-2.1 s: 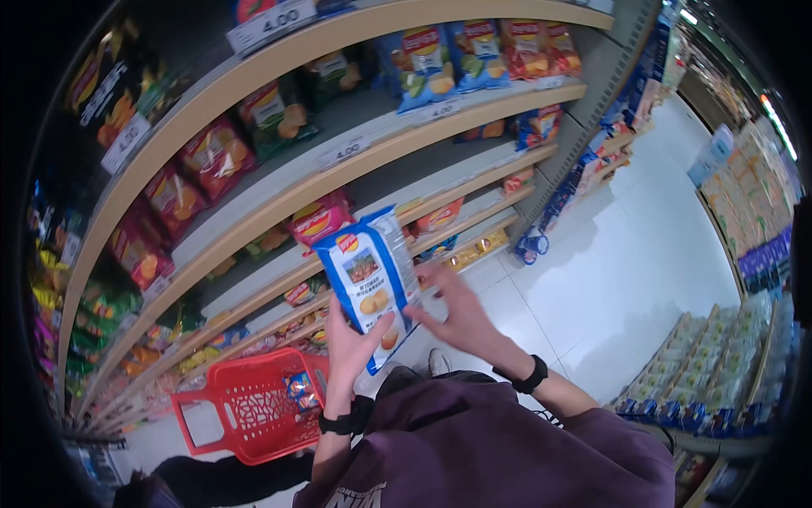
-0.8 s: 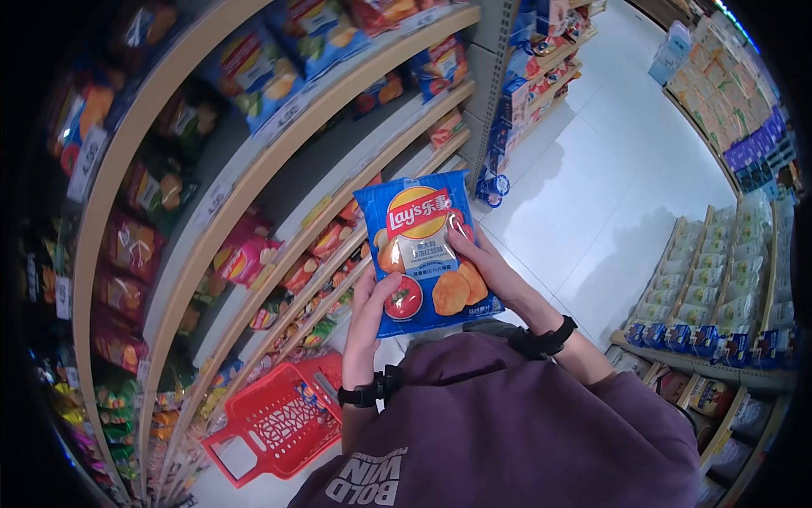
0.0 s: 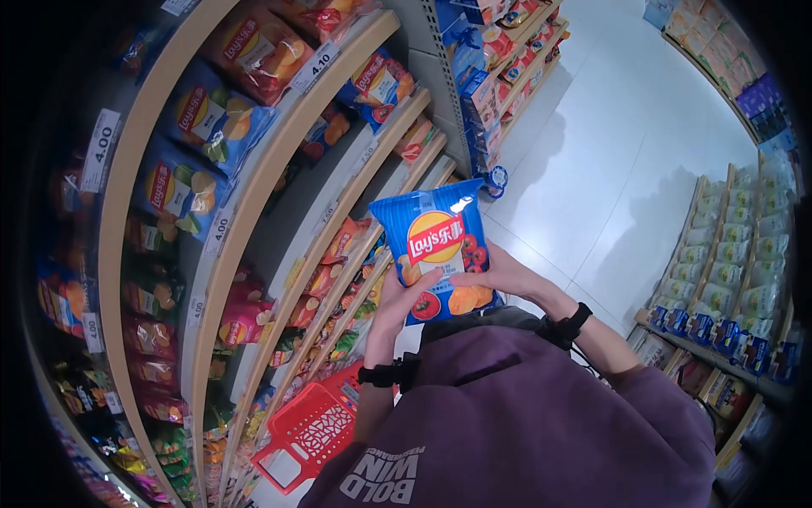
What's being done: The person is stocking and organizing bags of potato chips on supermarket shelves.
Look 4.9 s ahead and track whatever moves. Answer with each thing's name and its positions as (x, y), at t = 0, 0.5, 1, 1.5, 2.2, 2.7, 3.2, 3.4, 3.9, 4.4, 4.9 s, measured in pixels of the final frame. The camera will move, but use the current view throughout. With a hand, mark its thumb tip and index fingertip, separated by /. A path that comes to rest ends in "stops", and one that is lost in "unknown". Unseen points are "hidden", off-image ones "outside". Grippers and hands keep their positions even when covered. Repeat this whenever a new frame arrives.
large blue Lay's chip bag: (438, 251) (370, 199) (344, 166) (355, 163) (348, 162) (349, 165) (357, 156) stops
left hand: (438, 273)/(427, 255) (347, 206)/(342, 201) (316, 159)/(311, 156) (336, 168)/(335, 174) (300, 185)/(295, 180) (321, 183)/(311, 175) (338, 154)/(338, 163) (321, 158)/(305, 160) (389, 109)/(351, 107) (394, 92)/(382, 108) (394, 95)/(372, 102)
right hand: (452, 282)/(452, 240) (376, 217)/(387, 176) (335, 155)/(339, 128) (347, 152)/(347, 128) (321, 99)/(317, 102) (334, 114)/(335, 112) (357, 131)/(358, 117) (374, 109)/(377, 99) (384, 42)/(387, 47) (377, 53)/(377, 46) (373, 71)/(375, 45)

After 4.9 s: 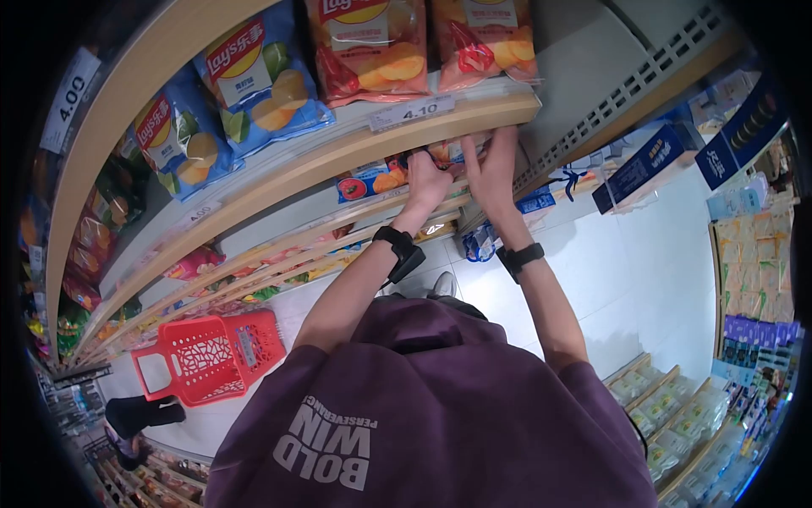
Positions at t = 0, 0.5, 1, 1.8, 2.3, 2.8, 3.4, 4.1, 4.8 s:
large blue Lay's chip bag: (454, 151) (447, 155) (448, 156) (473, 153) (470, 147) (471, 147) (483, 154) (457, 150) (457, 151)
left hand: (462, 164)/(437, 150) (459, 167)/(434, 154) (459, 166)/(437, 149) (476, 129)/(489, 113) (475, 112)/(474, 98) (474, 112)/(472, 101) (501, 135)/(491, 114) (448, 167)/(449, 124) (346, 202)/(331, 177)
right hand: (465, 139)/(491, 111) (440, 124)/(445, 118) (442, 133)/(446, 117) (484, 155)/(503, 139) (494, 151)/(494, 146) (497, 151)/(496, 151) (485, 161)/(505, 152) (449, 160)/(464, 122) (367, 195)/(352, 179)

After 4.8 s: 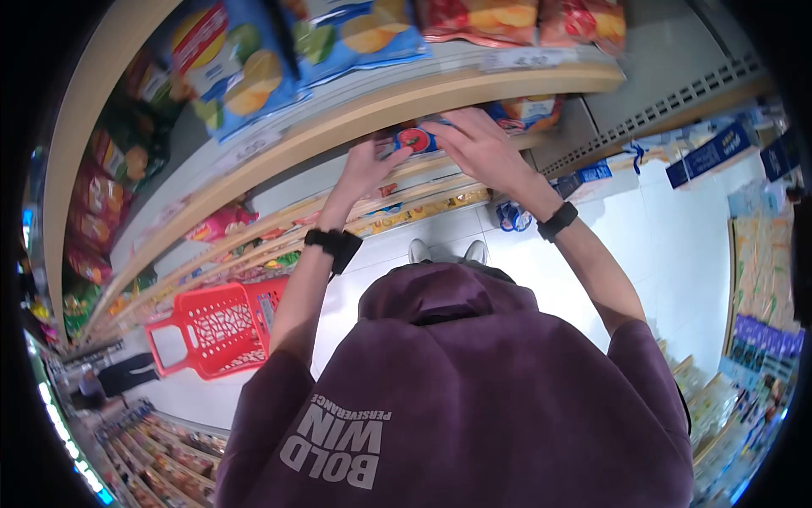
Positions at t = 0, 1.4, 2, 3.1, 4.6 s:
large blue Lay's chip bag: (425, 135) (442, 126) (434, 133) (454, 123) (461, 116)
left hand: (410, 153)/(390, 127) (415, 158)/(405, 139) (427, 101)/(405, 84) (484, 85)/(483, 70) (481, 109)/(467, 75)
right hand: (445, 145)/(432, 125) (437, 97)/(435, 77) (447, 146)/(468, 111) (469, 138)/(488, 127) (476, 131)/(487, 127)

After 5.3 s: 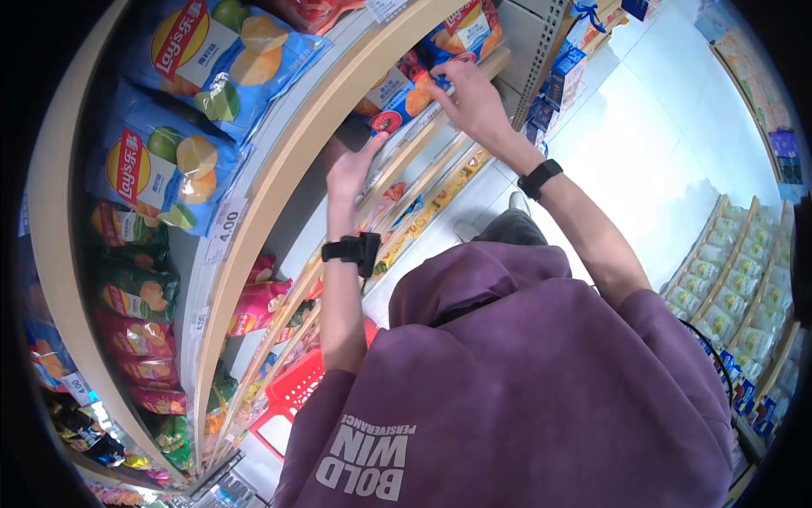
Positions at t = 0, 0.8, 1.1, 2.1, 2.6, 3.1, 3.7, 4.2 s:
large blue Lay's chip bag: (391, 94) (390, 96) (394, 97) (406, 95) (412, 90) (397, 100) (395, 97) (389, 90)
large blue Lay's chip bag: (464, 33) (464, 33) (464, 33) (456, 53) (460, 49) (471, 39) (465, 31) (465, 31)
left hand: (389, 135)/(339, 123) (417, 117)/(389, 120) (399, 124)/(361, 114) (393, 119)/(355, 112) (428, 98)/(391, 68) (469, 71)/(448, 34) (403, 121)/(365, 132) (353, 134)/(343, 127)
right hand: (430, 90)/(439, 72) (405, 107)/(387, 74) (417, 97)/(398, 70) (461, 55)/(438, 22) (472, 57)/(448, 31) (473, 57)/(446, 12) (452, 117)/(407, 94) (454, 127)/(412, 107)

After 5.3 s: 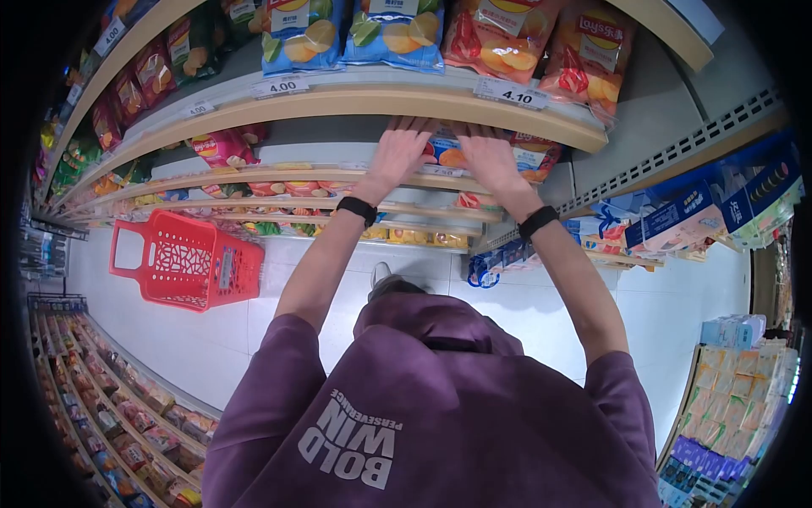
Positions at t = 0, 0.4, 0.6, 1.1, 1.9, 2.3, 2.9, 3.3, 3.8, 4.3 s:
left hand: (432, 158)/(433, 118) (435, 168)/(431, 129) (427, 184)/(419, 147) (424, 190)/(416, 152) (260, 413)/(266, 422) (270, 396)/(271, 397) (226, 371)/(230, 375) (186, 322)/(191, 324) (171, 287)/(175, 286) (182, 272)/(185, 274)
right hand: (461, 164)/(451, 119) (464, 177)/(451, 136) (461, 208)/(455, 167) (455, 213)/(451, 177) (422, 303)/(431, 288) (356, 303)/(367, 293) (274, 266)/(280, 261) (239, 264)/(246, 260) (197, 277)/(203, 277) (198, 286)/(203, 287)

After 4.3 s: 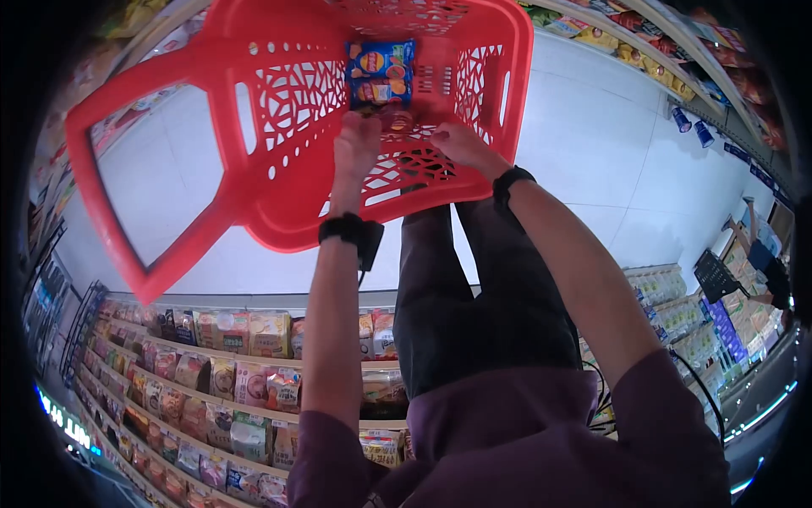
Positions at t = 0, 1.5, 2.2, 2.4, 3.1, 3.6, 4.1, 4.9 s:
small blue Lay's chip bag: (381, 60) (413, 62) stops
orange-red Lay's chip bag: hidden (373, 55) (374, 56) (378, 59) (371, 59) (404, 94) (461, 113) outside
left hand: (375, 119)/(369, 121) (382, 92)/(376, 94) (366, 58)/(357, 58) (370, 53)/(366, 54) (376, 58)/(376, 61) (376, 103)/(405, 99) (454, 98)/(419, 73) outside
right hand: (430, 139)/(434, 137) (424, 68)/(435, 57) (404, 43)/(407, 45) (399, 39)/(402, 46) (381, 69)/(388, 68) (434, 93)/(438, 97) (553, 156)/(543, 148) unknown

